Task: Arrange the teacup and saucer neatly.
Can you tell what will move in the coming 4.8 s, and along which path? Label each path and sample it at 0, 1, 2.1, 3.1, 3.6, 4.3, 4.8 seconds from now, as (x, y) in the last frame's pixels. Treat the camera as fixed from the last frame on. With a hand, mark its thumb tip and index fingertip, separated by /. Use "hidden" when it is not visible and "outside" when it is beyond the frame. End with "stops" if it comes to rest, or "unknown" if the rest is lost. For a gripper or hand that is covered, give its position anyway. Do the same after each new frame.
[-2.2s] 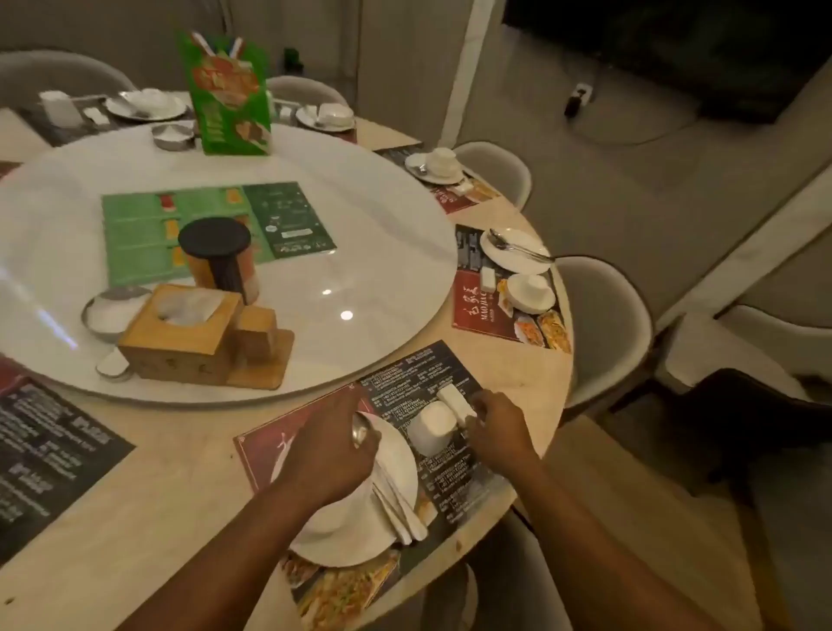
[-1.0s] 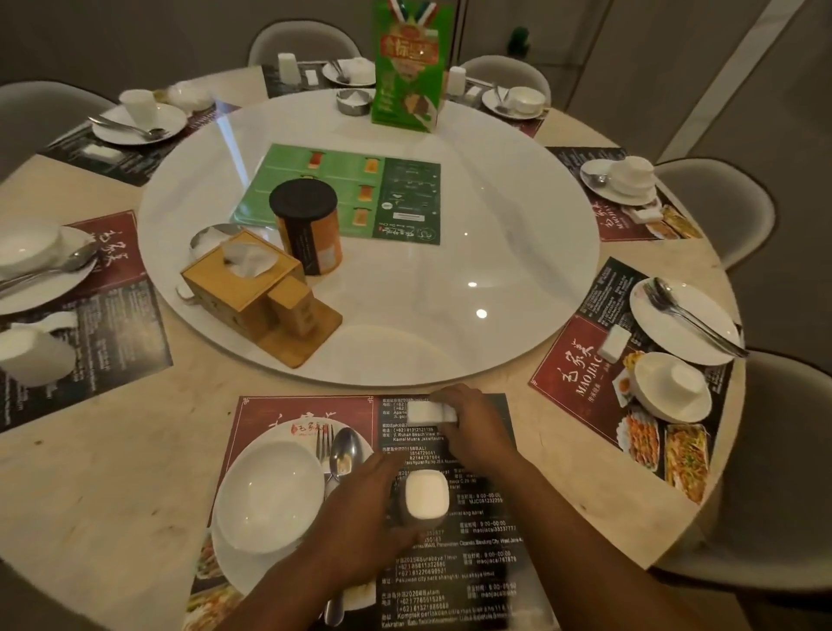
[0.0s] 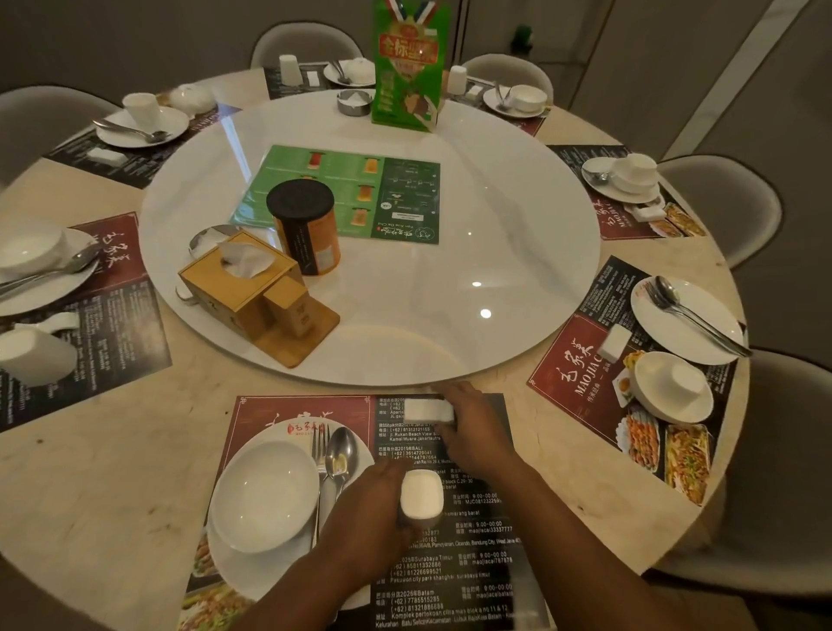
white squarish teacup: (421, 497) (497, 436) stops
small white bowl: (264, 496) (264, 496) (264, 496) (274, 490) (315, 502) (343, 509) (329, 515)
white plate with red lettering: (294, 513) (294, 513) (294, 513) (301, 506) (342, 517) (369, 522) (373, 522)
metal spoon: (337, 498) (337, 498) (337, 498) (332, 521) (373, 539) (402, 551) (376, 503)
metal fork: (317, 501) (317, 501) (317, 501) (305, 527) (345, 549) (373, 570) (300, 520)
left hand: (427, 523)/(423, 460) (445, 511)/(446, 433) (503, 503)/(503, 420) (240, 480)/(239, 456) (286, 501)/(278, 464) (310, 517)/(300, 475) (300, 515)/(303, 485)
right hand: (438, 426)/(431, 384) (478, 461)/(503, 411) (476, 459)/(503, 414) (375, 507)/(373, 477) (416, 525)/(413, 499) (436, 513)/(445, 488) (298, 573)/(344, 458)

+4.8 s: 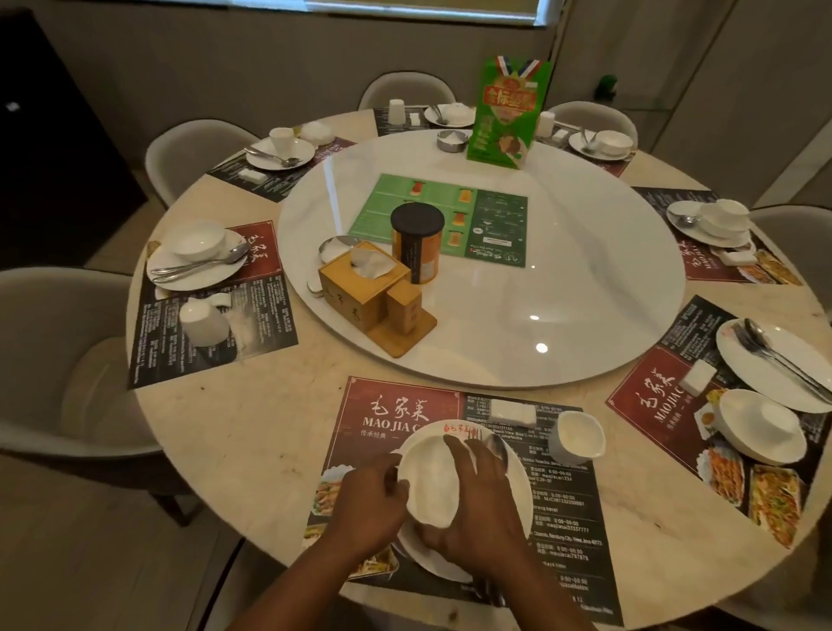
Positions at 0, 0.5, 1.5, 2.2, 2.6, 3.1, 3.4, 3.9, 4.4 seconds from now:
small white bowl: (430, 481) (369, 403) stops
metal spoon: (498, 458) (498, 458) (498, 458) (495, 501) (446, 498) (437, 494) (432, 494) stops
metal fork: (474, 442) (474, 442) (474, 442) (477, 496) (474, 480) (480, 496) stops
left hand: (411, 474)/(412, 452) (344, 410)/(345, 385) (352, 403)/(357, 382) (467, 480)/(472, 479) (443, 493)/(450, 492) (438, 476)/(443, 488) (436, 470)/(437, 474) (432, 464)/(431, 463) (434, 461)/(431, 465)
right hand: (409, 520)/(448, 435) (347, 440)/(388, 374) (472, 442)/(469, 440) (493, 492)/(495, 482) (449, 501)/(457, 495) (467, 499)/(474, 474) (475, 502)/(478, 474) (469, 505)/(474, 472) (475, 501)/(481, 472)

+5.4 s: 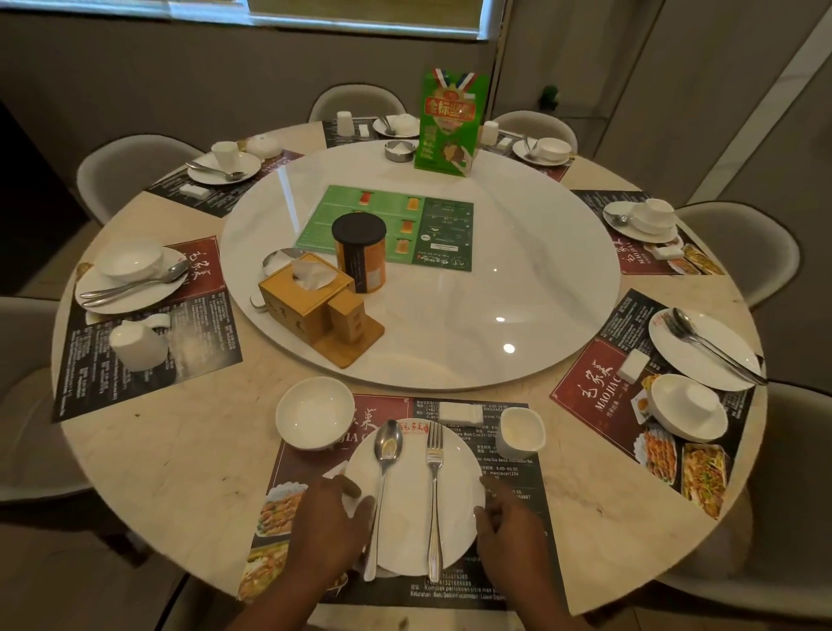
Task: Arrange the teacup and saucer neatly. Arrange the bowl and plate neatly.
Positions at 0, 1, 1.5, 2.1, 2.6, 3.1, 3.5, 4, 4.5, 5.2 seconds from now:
metal spoon: (380, 496) (380, 493) (381, 493) (380, 496) (377, 500) (402, 470) stops
white rectangular chopstick rest: (633, 366) (633, 366) (633, 366) (633, 366) (633, 366) (633, 366) (633, 366) (633, 366) (633, 366) (645, 300)
left hand: (372, 497)/(362, 493) (384, 496)/(363, 519) (377, 490)/(366, 486) (351, 507)/(351, 474) (348, 509)/(345, 475) (415, 491)/(414, 464) (669, 471)/(669, 450) (688, 420)/(664, 399) (656, 391)/(646, 386) (646, 389)/(622, 391)
right hand: (479, 508)/(481, 474) (477, 508)/(475, 491) (477, 508)/(481, 476) (478, 507)/(481, 474) (472, 511)/(477, 481) (543, 549)/(539, 535) (752, 514)/(743, 498) (774, 422)/(764, 413) (703, 358)/(689, 351) (654, 306)/(634, 296)

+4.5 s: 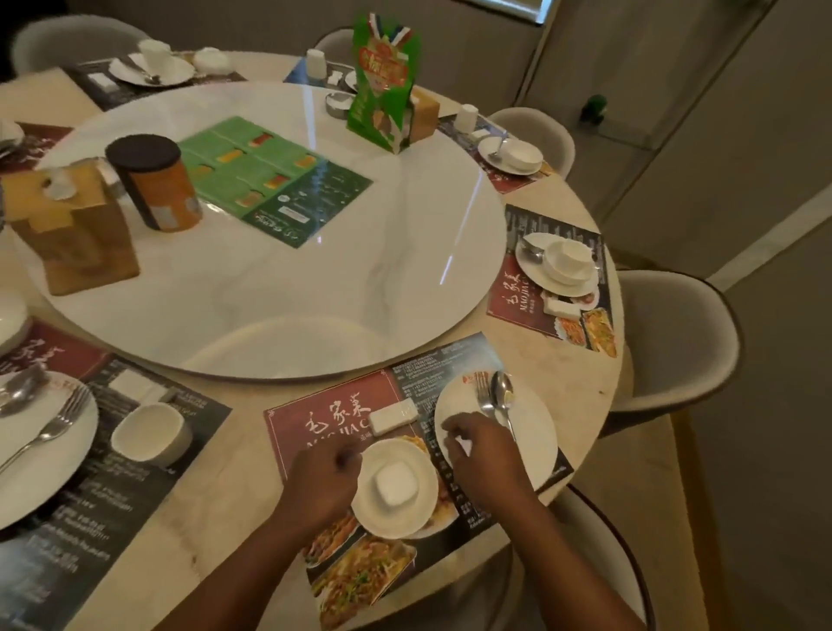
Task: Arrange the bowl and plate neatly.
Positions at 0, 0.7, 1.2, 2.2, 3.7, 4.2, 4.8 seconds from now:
white rectangular chopstick rest: (393, 416) (458, 347) (445, 358) stops
white squarish teacup: (397, 484) (397, 484) (397, 484) (393, 491) (491, 341) stops
small white bowl: (394, 489) (394, 489) (394, 489) (394, 489) (394, 489) (396, 488) (324, 427)
left hand: (359, 452)/(363, 443) (348, 446)/(329, 437) (346, 446)/(330, 438) (349, 475)/(345, 456) (375, 421)/(348, 397) (365, 485)/(352, 465) (285, 430)/(279, 409)
right hand: (448, 438)/(442, 423) (467, 358)/(451, 338) (454, 365)/(439, 345) (404, 519)/(358, 471) (485, 363)/(492, 324) (439, 410)/(433, 384) (353, 399)/(340, 386)

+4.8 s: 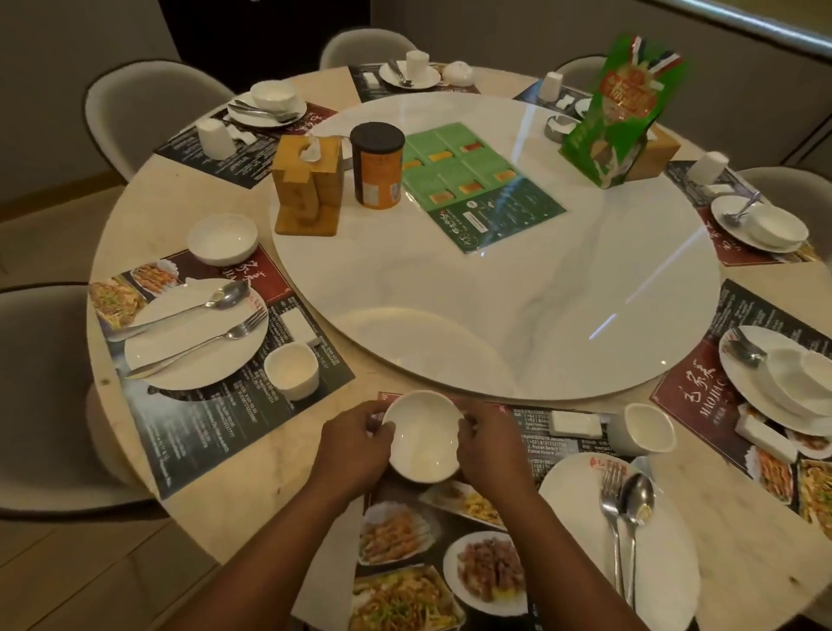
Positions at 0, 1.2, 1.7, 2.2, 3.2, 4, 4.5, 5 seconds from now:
small white bowl: (425, 436) (413, 423) stops
white plate with red lettering: (619, 546) (619, 546) (619, 546) (610, 551) (532, 525) stops
metal spoon: (633, 549) (633, 549) (633, 549) (627, 562) (548, 533) (546, 534) (556, 529) (508, 525)
metal fork: (616, 541) (616, 541) (616, 541) (625, 560) (544, 533) (551, 539) (548, 535) (544, 533)
left hand: (390, 420)/(393, 398) (380, 421)/(376, 397) (458, 467)/(457, 447) (532, 530)/(538, 498) (455, 523)/(455, 509) (520, 518)/(524, 498) (538, 501)/(537, 500) (505, 510)/(517, 515)
right hand: (463, 421)/(454, 403) (450, 426)/(449, 401) (644, 493)/(640, 477) (680, 555)/(667, 518) (598, 514)/(586, 478) (553, 521)/(560, 499) (560, 513)/(570, 501) (529, 520)/(532, 498)

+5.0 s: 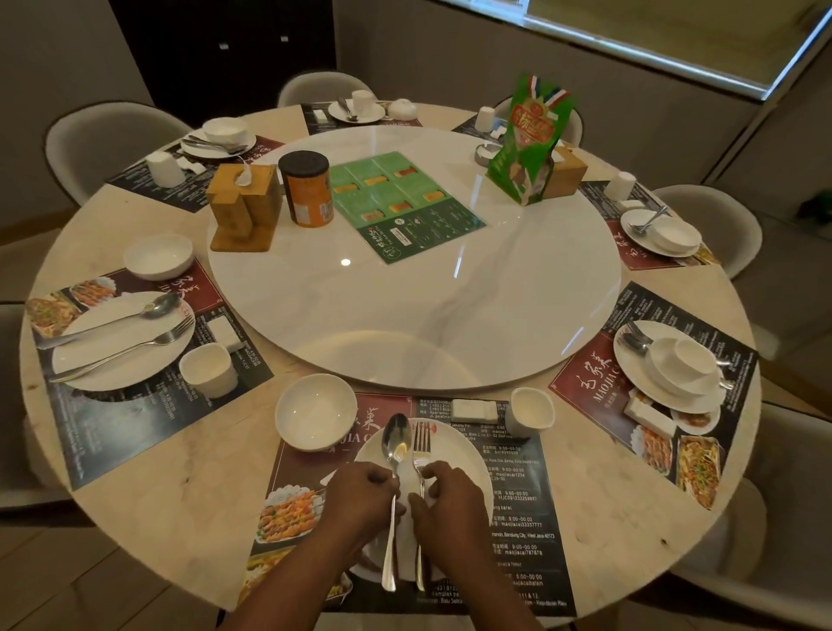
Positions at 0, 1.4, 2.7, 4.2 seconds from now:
white squarish teacup: (529, 412) (529, 412) (529, 413) (534, 429)
metal fork: (421, 500) (440, 497) (453, 522) (453, 522)
left hand: (394, 484)/(402, 487) (396, 470)/(394, 472) (346, 492)/(351, 490) (351, 504)/(353, 486)
right hand: (413, 492)/(418, 472) (432, 500)/(432, 473) (506, 426)/(544, 390) (509, 455)/(561, 411)

